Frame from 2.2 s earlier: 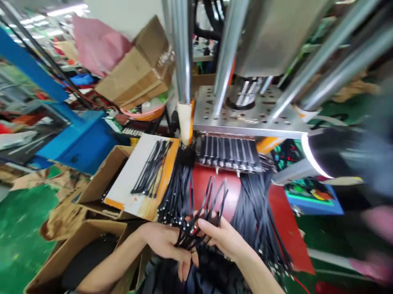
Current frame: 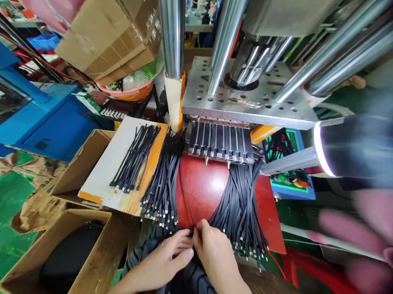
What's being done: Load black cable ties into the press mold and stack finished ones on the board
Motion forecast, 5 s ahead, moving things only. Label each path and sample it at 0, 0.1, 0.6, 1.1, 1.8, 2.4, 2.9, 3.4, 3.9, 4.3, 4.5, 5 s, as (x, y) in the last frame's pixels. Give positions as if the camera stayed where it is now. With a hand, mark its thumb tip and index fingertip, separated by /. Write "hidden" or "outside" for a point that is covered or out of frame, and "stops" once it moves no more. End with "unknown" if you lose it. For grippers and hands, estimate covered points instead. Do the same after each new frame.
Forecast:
black cable tie: (187, 204) (187, 205) (191, 203) (204, 215) (207, 211) (210, 213) (197, 183) (197, 137) (196, 134) (197, 133) (198, 134) (195, 135)
black cable tie: hidden hidden (223, 200) (212, 206) (209, 218) (216, 207) (200, 185) (200, 137) (202, 135) (204, 138) (205, 136) (201, 137)
left hand: (192, 247)/(194, 232) (189, 237)/(194, 229) (193, 221)/(196, 234) (208, 227)/(218, 247) (218, 191)/(219, 197) (222, 195)/(219, 197) (212, 152)/(206, 160) (194, 142)/(200, 135) (199, 163)/(202, 148) (204, 155)/(204, 136) (204, 139)/(203, 127) (187, 144)/(180, 147)
right hand: (200, 232)/(198, 238) (197, 243)/(195, 248) (216, 220)/(217, 226) (210, 262)/(205, 248) (207, 216)/(201, 214) (210, 210)/(203, 207) (190, 209)/(193, 220) (198, 125)/(203, 136) (200, 125)/(205, 130) (213, 142)/(205, 132) (210, 127)/(205, 123) (226, 159)/(225, 150)

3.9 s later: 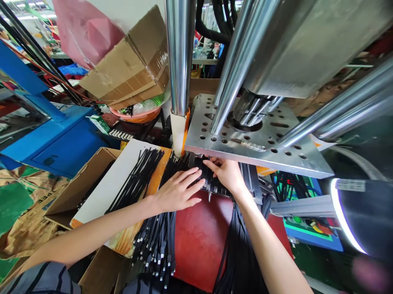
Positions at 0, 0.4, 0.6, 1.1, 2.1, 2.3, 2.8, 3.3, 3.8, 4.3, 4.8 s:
pair of black cable ties: hidden hidden hidden hidden (208, 251) (215, 261) (212, 258) (210, 271) (207, 235) (217, 176) (216, 170)
left hand: (200, 197)/(204, 181) (206, 190)/(206, 168) (206, 171)/(205, 158) (188, 176)/(181, 177) (213, 273)/(206, 287) (214, 293)/outside (220, 258)/(220, 248) (229, 261)/(229, 264) (213, 184)/(213, 188) (208, 180)/(216, 170) (212, 196)/(218, 184)
right hand: (202, 158)/(207, 161) (215, 175)/(207, 163) (212, 159)/(207, 152) (229, 198)/(228, 186) outside (210, 280)/outside (210, 266)/(208, 281) (213, 269)/(208, 267) (200, 277)/outside (214, 163)/(223, 174) (217, 164)/(218, 166)

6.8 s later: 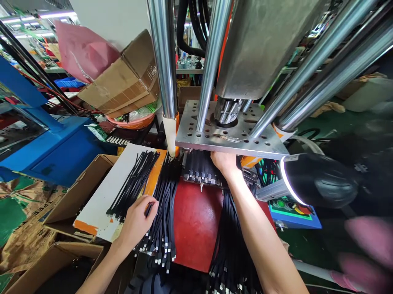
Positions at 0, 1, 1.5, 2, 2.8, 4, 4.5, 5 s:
pair of black cable ties: hidden (195, 231) (207, 241) (208, 248) (203, 223) (220, 169) stops
left hand: (157, 203)/(158, 204) (198, 242)/(199, 260) (194, 280)/(191, 288) (214, 223)/(212, 228) (216, 194)/(210, 201) (220, 194)/(221, 180) (226, 188)/(222, 168) (222, 154)/(218, 152)
right hand: (214, 146)/(211, 138) (204, 264)/(203, 281) (203, 238)/(197, 246) (211, 244)/(204, 239) (194, 242)/(196, 256) (219, 161)/(221, 164) (230, 172)/(221, 163) (228, 147)/(222, 142)

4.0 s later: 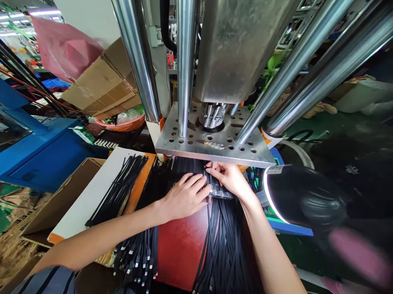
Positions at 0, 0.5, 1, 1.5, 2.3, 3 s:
pair of black cable ties: hidden hidden hidden hidden (192, 248) (192, 268)
left hand: (206, 202)/(208, 187) (212, 196)/(209, 174) (210, 159)/(207, 156) (151, 208)/(144, 215) (184, 276)/(179, 290) (200, 251)/(199, 257)
right hand: (206, 167)/(208, 170) (218, 179)/(210, 168) (216, 152)/(211, 146) (207, 247)/(215, 246) outside (188, 269)/(181, 278)

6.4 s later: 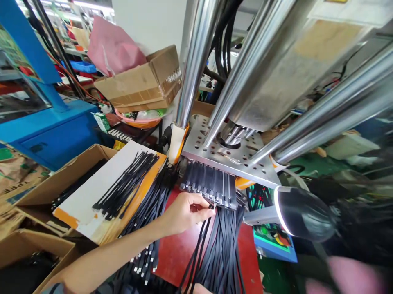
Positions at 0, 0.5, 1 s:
pair of black cable ties: (199, 249) (228, 194) (227, 192)
left hand: (216, 213)/(210, 218) (222, 175)/(223, 174) (222, 206)/(224, 201)

